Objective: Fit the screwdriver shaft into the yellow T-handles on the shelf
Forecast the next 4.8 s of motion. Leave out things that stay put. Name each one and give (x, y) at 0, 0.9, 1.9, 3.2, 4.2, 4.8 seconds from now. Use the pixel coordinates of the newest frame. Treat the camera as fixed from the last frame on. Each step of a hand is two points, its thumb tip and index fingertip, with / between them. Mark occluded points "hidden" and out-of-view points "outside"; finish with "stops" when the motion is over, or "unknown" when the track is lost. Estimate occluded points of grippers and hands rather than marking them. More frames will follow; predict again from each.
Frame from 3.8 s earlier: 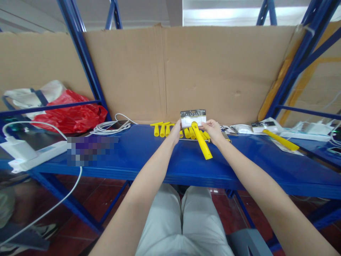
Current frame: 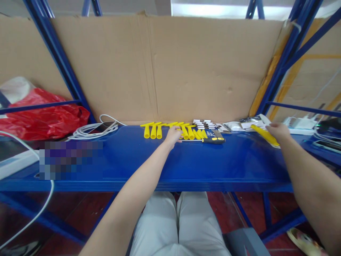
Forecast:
yellow T-handle: (172, 129) (171, 128) (190, 122) (170, 140) stops
left hand: (182, 132)/(181, 127) (176, 138)/(178, 134) (181, 124)/(179, 123) (184, 131)/(182, 129) (187, 136)/(185, 133) (188, 137)/(186, 133)
right hand: (264, 127)/(267, 126) (206, 128)/(202, 127) (208, 116)/(207, 116) (200, 127)/(196, 127) (216, 136)/(221, 135) (216, 136)/(221, 134)

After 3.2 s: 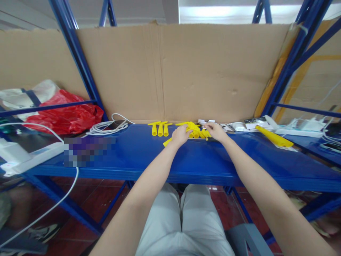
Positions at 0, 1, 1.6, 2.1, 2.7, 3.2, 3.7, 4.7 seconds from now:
metal scraper blade: hidden hidden hidden (219, 126) (195, 129) stops
left hand: (190, 130)/(188, 127) (192, 135)/(190, 131) (193, 135)/(191, 132) (192, 135)/(190, 131) (191, 134)/(190, 131) (191, 134)/(191, 124) (191, 134)/(195, 129) (191, 134)/(196, 128)
right hand: (205, 126)/(201, 126) (220, 136)/(225, 134) (220, 136)/(225, 134) (219, 126)/(219, 129) (196, 131)/(202, 133) stops

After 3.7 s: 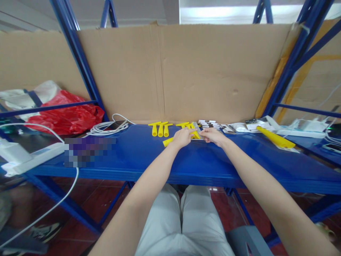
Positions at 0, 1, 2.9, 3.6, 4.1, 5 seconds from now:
yellow plastic clamp plate: hidden hidden (209, 133) (209, 133) (210, 130) (229, 115)
right hand: (196, 133)/(201, 135) (198, 134)/(201, 135) (212, 134)/(211, 135) (209, 136)/(213, 133) (211, 136)/(211, 134) (228, 113)/(236, 107)

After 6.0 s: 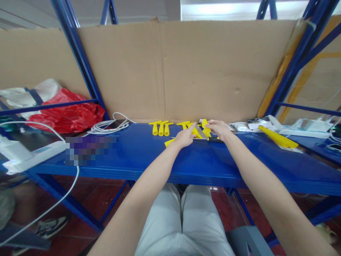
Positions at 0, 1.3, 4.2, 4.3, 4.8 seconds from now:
metal scraper blade: (200, 131) hidden (205, 133) (205, 133) (207, 137)
yellow plastic clamp plate: (205, 123) (198, 130) (202, 133) (202, 133) (204, 136)
left hand: (193, 136)/(195, 123) (194, 136)/(195, 123) (197, 137)/(201, 134) stops
right hand: (203, 126)/(205, 123) (200, 129)/(201, 130) unknown

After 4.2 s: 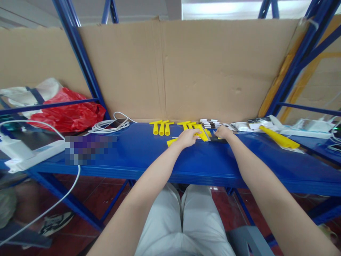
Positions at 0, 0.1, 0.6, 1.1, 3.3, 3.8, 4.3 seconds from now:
metal scraper blade: (206, 132) (206, 132) (208, 137) (207, 134) (188, 120) stops
yellow plastic clamp plate: (202, 133) (203, 133) (205, 136) (204, 133) (189, 124) stops
left hand: (198, 137)/(202, 134) (198, 136)/(202, 134) (200, 138)/(203, 135) (198, 136)/(203, 133) (192, 131)/(191, 129) stops

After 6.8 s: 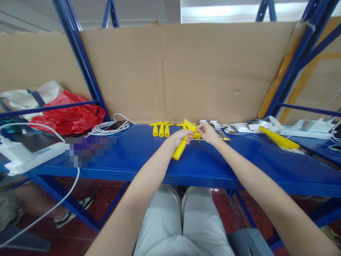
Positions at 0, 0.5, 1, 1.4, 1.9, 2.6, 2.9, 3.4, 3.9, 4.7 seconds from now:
right hand: (198, 129)/(197, 130) (204, 140)/(202, 143) (206, 140)/(205, 142) (209, 137)/(206, 141) (208, 141)/(206, 141) (207, 139)/(206, 140) (209, 140)/(206, 142) (204, 139)/(201, 142) (197, 128)/(201, 130) (194, 129)/(199, 132)

